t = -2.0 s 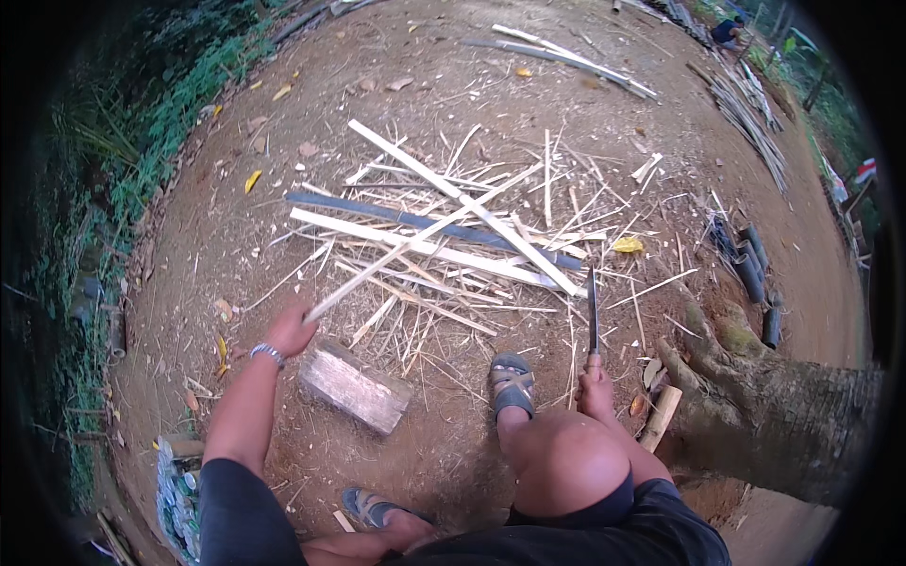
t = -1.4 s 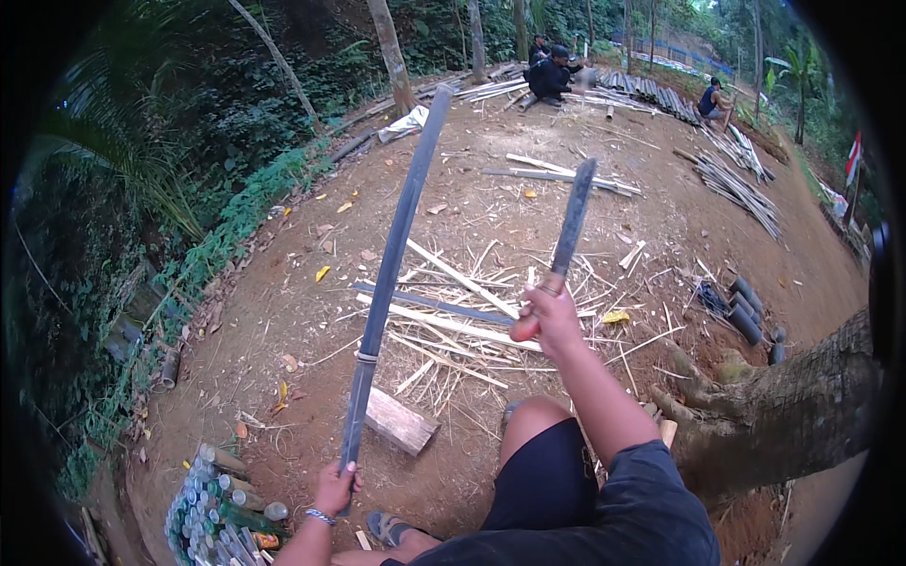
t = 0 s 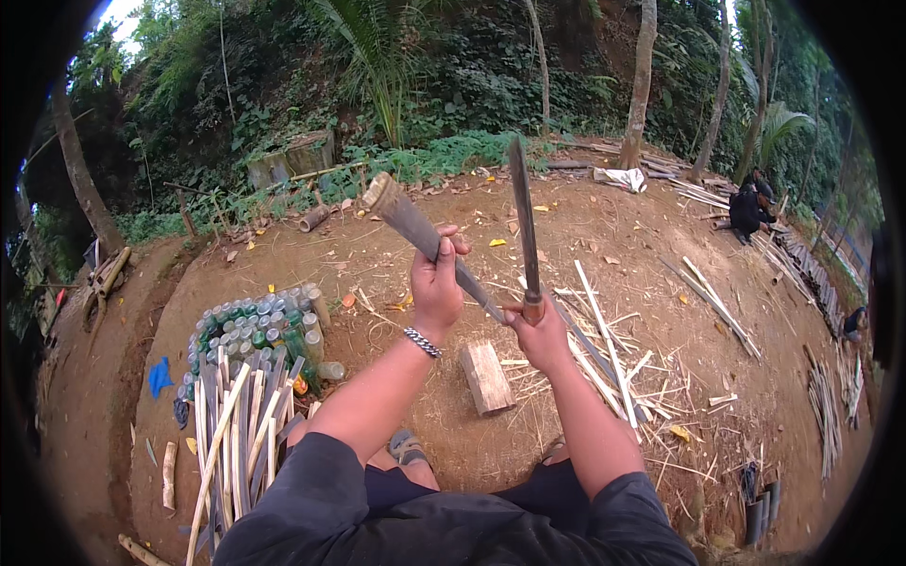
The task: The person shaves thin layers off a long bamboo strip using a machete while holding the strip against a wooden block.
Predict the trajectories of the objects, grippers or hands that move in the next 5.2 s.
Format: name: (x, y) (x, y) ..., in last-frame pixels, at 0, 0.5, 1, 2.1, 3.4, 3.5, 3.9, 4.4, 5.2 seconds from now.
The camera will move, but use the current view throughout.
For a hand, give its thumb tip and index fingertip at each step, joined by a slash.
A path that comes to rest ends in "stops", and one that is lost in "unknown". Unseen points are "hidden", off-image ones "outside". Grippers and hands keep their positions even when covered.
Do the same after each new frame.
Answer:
long bamboo strip with dark outer skin: (444, 255) (493, 293) (620, 321) (636, 376) stops
machete: (527, 229) (595, 309) (722, 318) (785, 345) (811, 380) (779, 374) (718, 369) (776, 371) (787, 380)
left hand: (447, 242)/(457, 230) (486, 277)/(505, 293) (643, 339)/(630, 327) (654, 385)/(651, 372) (656, 389)/(652, 379) stops
right hand: (508, 313)/(520, 305) (562, 393)/(566, 382) (672, 413)/(682, 407) (703, 432)/(715, 432) (717, 440)/(726, 442) (695, 447)/(703, 448) (677, 448)/(687, 449) (692, 445)/(700, 448) (701, 446)/(711, 448)

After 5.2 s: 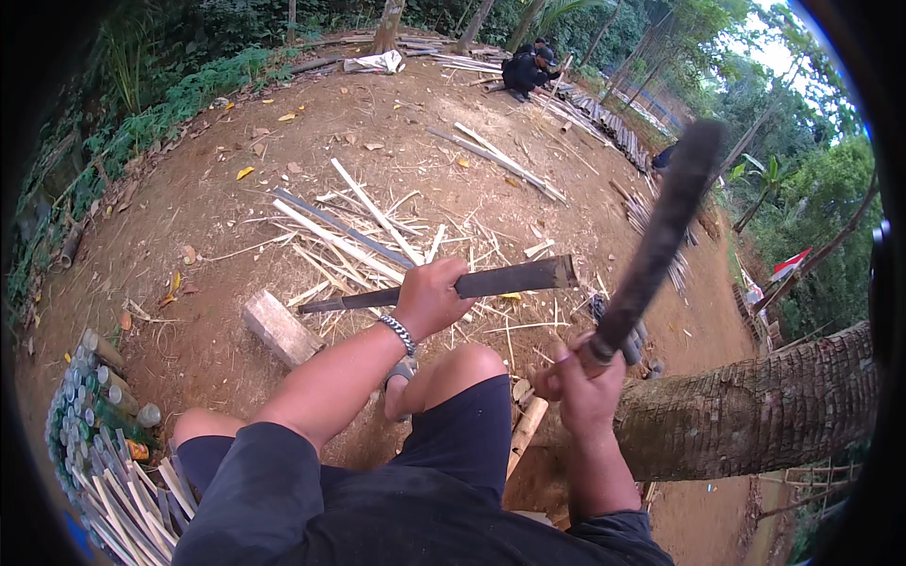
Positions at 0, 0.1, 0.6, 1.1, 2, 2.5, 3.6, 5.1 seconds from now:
long bamboo strip with dark outer skin: (442, 289) (441, 291) (440, 292) (443, 293) (435, 286) (313, 194) (218, 342) (226, 343)
machete: (654, 255) (617, 255) (687, 263) (548, 257) (532, 255) (533, 270) (261, 324) (292, 341)
left hand: (472, 290)/(462, 280) (474, 295)/(462, 285) (473, 293)/(461, 285) (479, 293)/(467, 284) (473, 286)/(460, 273) (313, 157)/(321, 167) (111, 367)/(147, 363) (115, 384)/(150, 380)
right hand: (561, 350)/(575, 348) (553, 351)/(566, 350) (575, 350)/(587, 349) (530, 364)/(543, 360) (521, 362)/(533, 358) (501, 366)/(509, 365) (289, 376)/(298, 370) (314, 375)/(317, 371)

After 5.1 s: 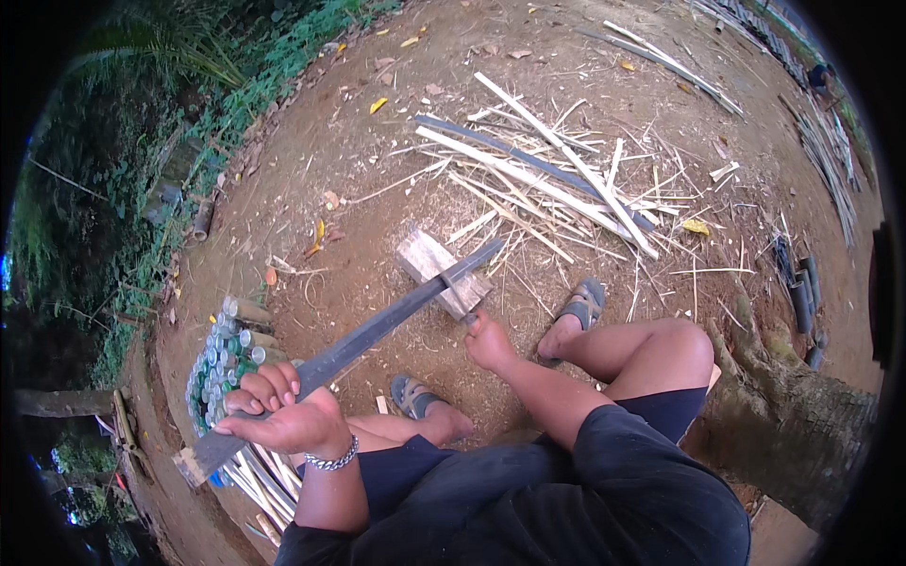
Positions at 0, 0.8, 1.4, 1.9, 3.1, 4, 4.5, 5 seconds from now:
long bamboo strip with dark outer skin: (347, 348) (248, 345) (209, 389) (232, 436) (261, 460) (252, 378) (242, 360) (219, 397)
machete: (450, 289) (531, 299) (495, 301) (309, 314) (282, 417) (413, 274) (446, 261) (334, 288)
left hand: (215, 427)/(256, 411) (105, 444)/(120, 396) (91, 478)/(97, 426) (134, 549)/(141, 499) outside/(191, 544) (118, 520)/(130, 486) (90, 486)/(103, 456) (104, 506)/(115, 463)
right hand: (475, 327)/(479, 320) (518, 325)/(527, 327) (489, 336)/(504, 329) (379, 383)/(384, 358) (386, 424)/(374, 407) (449, 306)/(454, 306) (473, 293)/(479, 293) (394, 346)/(396, 333)

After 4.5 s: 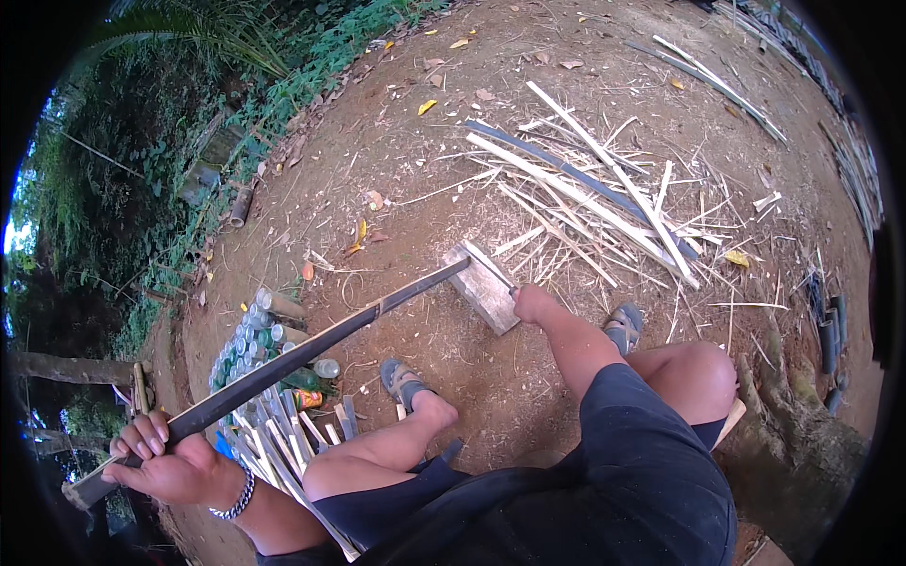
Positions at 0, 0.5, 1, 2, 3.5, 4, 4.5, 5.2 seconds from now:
long bamboo strip with dark outer skin: (283, 365) (258, 407) (299, 435) (316, 374) (262, 392) (284, 460) (295, 480) (289, 480)
machete: (495, 273) (384, 296) (353, 336) (474, 281) (504, 278) (275, 399) (329, 369) (376, 342)
left hand: (108, 477)/(126, 450) (123, 502)/(138, 462) (175, 565)/(194, 536) (135, 527)/(154, 507) (125, 514)/(135, 459) outside/(193, 535) outside/(210, 550) outside/(206, 541)
right hand: (519, 308)/(525, 308) (440, 360)/(443, 347) (429, 379)/(429, 365) (506, 312)/(508, 308) (505, 324)/(510, 319) (386, 447)/(383, 424) (410, 436)/(409, 409) (450, 404)/(451, 384)

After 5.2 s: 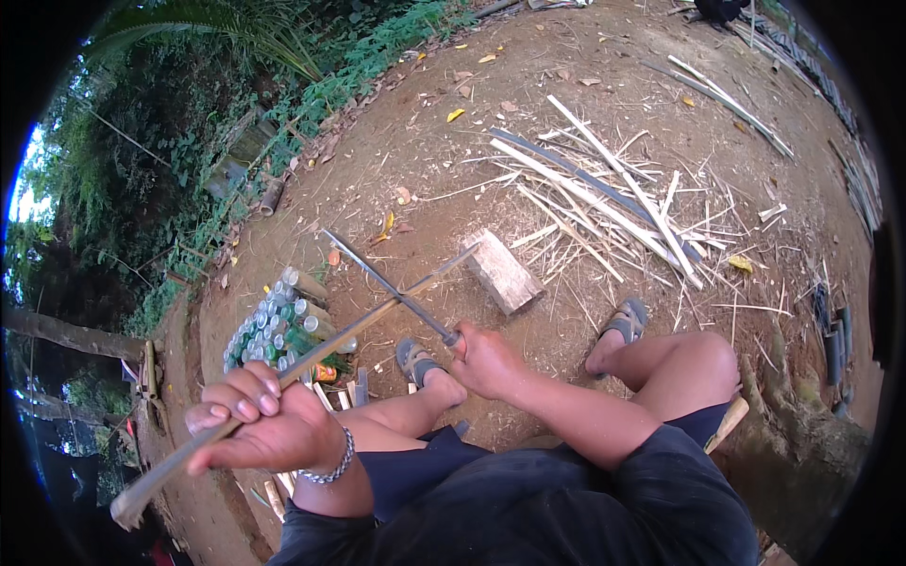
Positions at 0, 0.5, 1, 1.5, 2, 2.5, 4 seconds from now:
long bamboo strip with dark outer skin: (314, 357) (315, 350) (324, 322) (336, 288) (330, 278) (307, 274) (302, 379)
machete: (396, 293) (369, 303) (379, 287) (410, 273) (489, 264) (529, 274) (376, 317)
left hand: (195, 479)/(214, 413) (176, 470)/(202, 408) (160, 444)/(188, 390) (128, 370)/(158, 344) (108, 340)/(140, 323) (120, 330)/(153, 297) (186, 474)/(226, 434)
right hand: (458, 354)/(460, 337) (439, 356)/(441, 342) (446, 340)/(447, 323) (468, 315)/(468, 304) (508, 297)/(512, 293) (524, 307)/(528, 308) (441, 386)/(446, 369)

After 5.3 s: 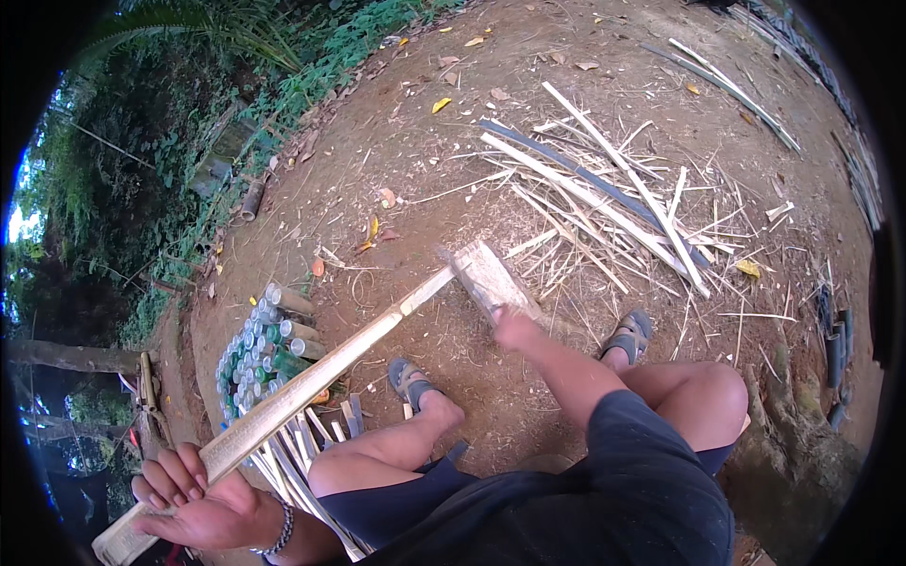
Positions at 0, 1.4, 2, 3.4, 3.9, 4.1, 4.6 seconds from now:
long bamboo strip with dark outer skin: (303, 388) (306, 522) (296, 489) (311, 472) (298, 460) (299, 465) (289, 461)
machete: (474, 289) (315, 437) (397, 340) (413, 322) (347, 369) (347, 364) (417, 326)
left hand: (132, 520)/(166, 505) outside outside/(234, 560) outside/(247, 562) outside/(229, 556) outside/(209, 562) outside/(192, 543)
right hand: (496, 322)/(501, 322) (425, 474)/(419, 451) (454, 385)/(461, 378) (453, 377)/(456, 365) (425, 405)/(428, 384) (423, 418)/(423, 393) (468, 372)/(476, 365)

